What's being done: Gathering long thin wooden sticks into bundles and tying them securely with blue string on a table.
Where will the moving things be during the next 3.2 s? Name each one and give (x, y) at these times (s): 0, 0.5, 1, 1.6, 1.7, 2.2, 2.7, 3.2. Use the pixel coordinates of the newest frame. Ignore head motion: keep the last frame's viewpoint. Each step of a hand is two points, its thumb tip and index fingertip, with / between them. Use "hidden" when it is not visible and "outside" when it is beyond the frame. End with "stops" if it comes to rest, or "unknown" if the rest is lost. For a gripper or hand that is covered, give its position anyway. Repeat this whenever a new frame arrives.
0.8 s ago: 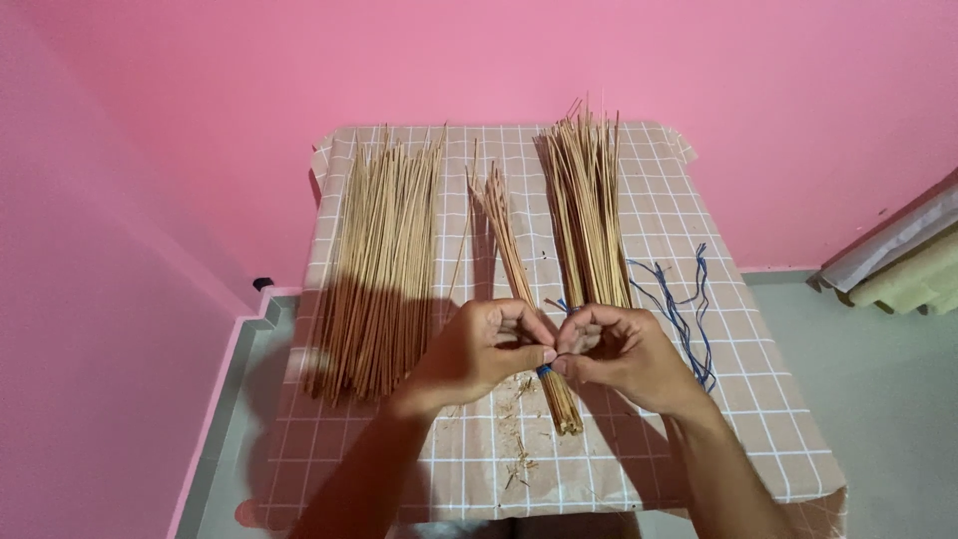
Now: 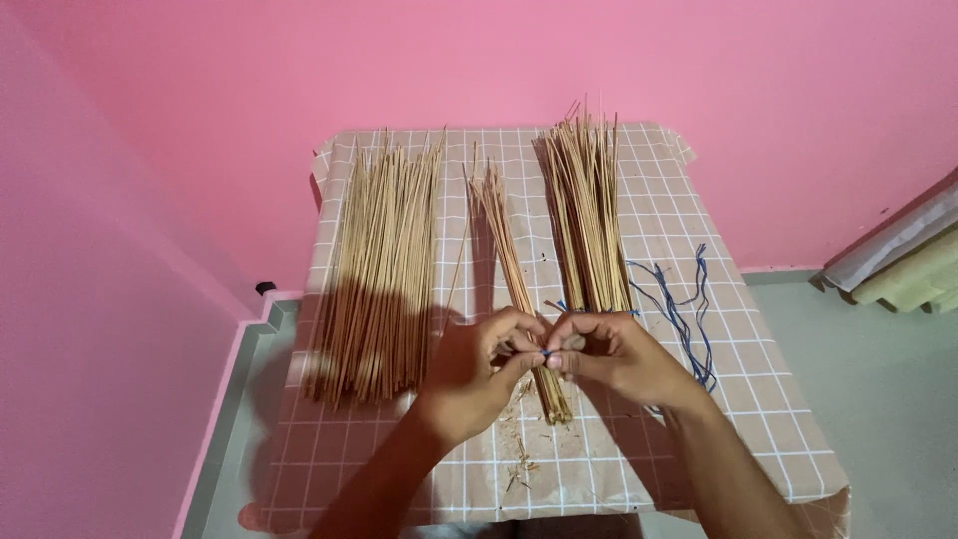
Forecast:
stick bundle tied with blue string: (521, 292) (521, 296) (531, 293) (567, 267) (563, 269) (556, 267) stops
handful of untied wooden sticks: hidden hidden (419, 264) (419, 264) (422, 262) (414, 261) (430, 258) (441, 256)
left hand: (541, 355)/(539, 338) (541, 365)/(543, 341) (543, 369)/(546, 347) (468, 301)/(463, 294) (443, 301)/(447, 293) (423, 280)/(402, 251) (438, 262)/(428, 257) (446, 264)/(440, 256)
right hand: (554, 365)/(549, 361) (561, 355)/(563, 360) (552, 368)/(540, 336) (544, 336)/(557, 311) (543, 340)/(560, 328) (530, 338)/(544, 319) (527, 339)/(528, 312) (528, 341)/(537, 324)

